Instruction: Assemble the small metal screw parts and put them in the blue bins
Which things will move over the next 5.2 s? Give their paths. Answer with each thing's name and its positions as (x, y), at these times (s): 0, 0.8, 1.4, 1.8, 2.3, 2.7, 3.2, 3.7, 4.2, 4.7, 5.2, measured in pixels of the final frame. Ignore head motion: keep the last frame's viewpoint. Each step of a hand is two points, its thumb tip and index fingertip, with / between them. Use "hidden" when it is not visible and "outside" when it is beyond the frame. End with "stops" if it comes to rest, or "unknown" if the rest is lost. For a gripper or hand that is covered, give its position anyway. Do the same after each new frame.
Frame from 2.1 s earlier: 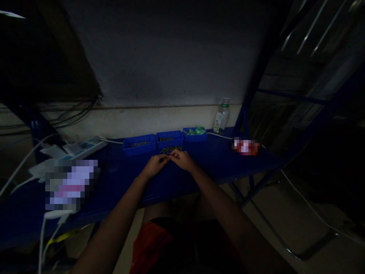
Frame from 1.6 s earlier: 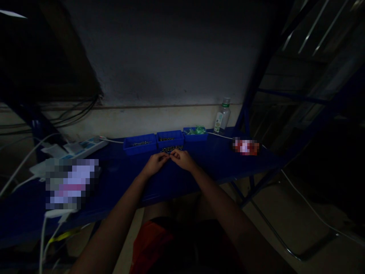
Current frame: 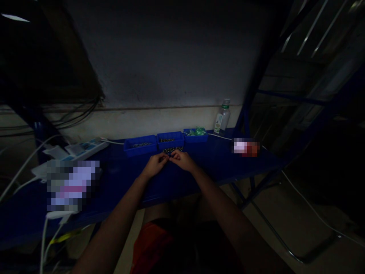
small metal screw assembly: (169, 156) (169, 156) (170, 156) (170, 158) (171, 156) (168, 156) (162, 140) hidden hidden hidden hidden
left hand: (169, 158)/(170, 159) (168, 157)/(169, 157) (169, 159)/(171, 158) (170, 160)/(171, 161) (169, 158)/(170, 158) (167, 156)/(168, 156) (163, 140)/(163, 138) (162, 152)/(163, 149) (164, 154)/(165, 154) (169, 156)/(169, 156) (169, 157)/(169, 157)

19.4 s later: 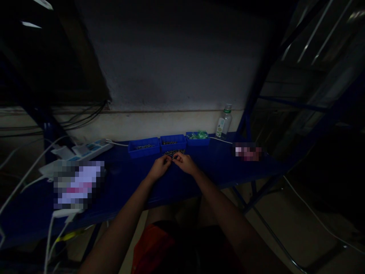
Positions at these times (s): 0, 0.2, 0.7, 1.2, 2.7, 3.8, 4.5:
small metal screw assembly: (172, 158) (172, 158) (172, 158) (173, 159) (172, 159) (165, 141) hidden
left hand: (172, 161)/(172, 162) (171, 160)/(171, 161) (172, 161)/(173, 161) (171, 161)/(173, 161) (172, 161)/(173, 163) (167, 139)/(166, 138) (166, 162)/(168, 160)
right hand: (174, 160)/(173, 157) (174, 160)/(174, 159) (174, 162)/(172, 160) (174, 162)/(174, 160) (172, 162)/(173, 160) (183, 155)/(183, 152) (183, 155)/(183, 152)

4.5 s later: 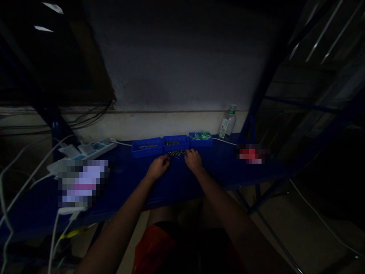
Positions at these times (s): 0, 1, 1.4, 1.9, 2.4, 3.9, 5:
right hand: (186, 155)/(187, 152) (180, 164)/(178, 163) (178, 164)/(176, 163) (177, 161)/(175, 163) (176, 162)/(175, 161) stops

